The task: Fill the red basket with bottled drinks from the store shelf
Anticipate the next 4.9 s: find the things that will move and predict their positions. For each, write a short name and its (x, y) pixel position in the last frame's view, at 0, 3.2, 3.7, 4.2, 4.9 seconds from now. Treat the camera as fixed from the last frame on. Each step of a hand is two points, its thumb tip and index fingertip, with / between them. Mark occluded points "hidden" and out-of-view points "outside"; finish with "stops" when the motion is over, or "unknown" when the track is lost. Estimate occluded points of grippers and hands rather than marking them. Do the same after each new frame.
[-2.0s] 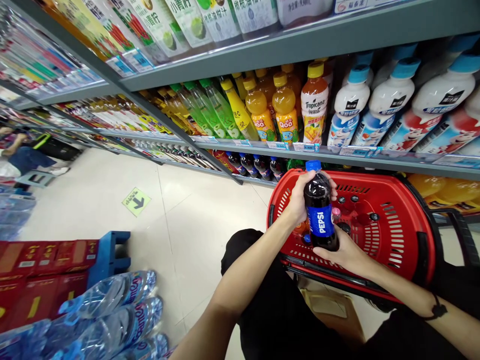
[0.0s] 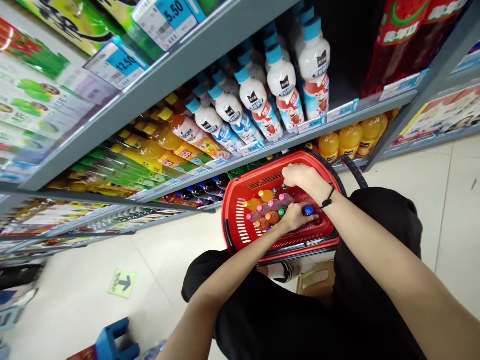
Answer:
Pepsi bottle with blue cap and label: hidden hidden hidden outside (252, 194)

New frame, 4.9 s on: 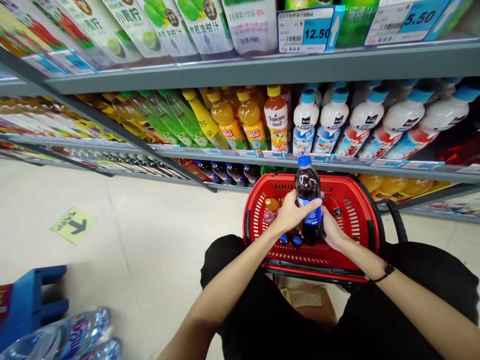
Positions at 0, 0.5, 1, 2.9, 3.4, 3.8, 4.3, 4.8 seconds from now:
Pepsi bottle with blue cap and label: (309, 202) (295, 200) (283, 198) (295, 206) (308, 206) (307, 213) stops
left hand: (323, 200)/(317, 194) (311, 192)/(302, 194) (294, 184)/(288, 187) (302, 191)/(298, 173) (311, 206)/(307, 180) (315, 223)/(307, 194) (316, 220)/(307, 193) (315, 219)/(308, 193)
right hand: (316, 203)/(299, 209) (315, 204)/(313, 208) (328, 214)/(335, 213) (299, 220)/(295, 211) (295, 237)/(297, 226) (295, 246)/(292, 234) stops

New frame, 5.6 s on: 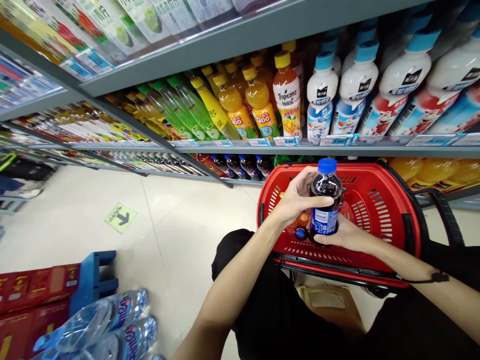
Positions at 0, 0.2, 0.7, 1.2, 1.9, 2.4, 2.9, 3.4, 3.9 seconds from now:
Pepsi bottle with blue cap and label: (325, 203) (325, 203) (315, 200) (310, 192) (312, 189) (313, 185) (334, 201) (347, 208) (353, 220)
left hand: (336, 206)/(327, 177) (336, 205)/(326, 177) (317, 174)/(313, 166) (290, 157)/(304, 157) (280, 157)/(298, 155) (313, 170)/(302, 162) (333, 212)/(333, 189) (353, 225)/(348, 185) (348, 225)/(358, 193)
right hand: (312, 237)/(309, 224) (312, 237)/(308, 223) (316, 222)/(305, 211) (316, 229)/(313, 211) (329, 211)/(337, 183) (326, 218)/(320, 200) (331, 207)/(337, 194) (342, 212)/(354, 203) (340, 226)/(353, 210)

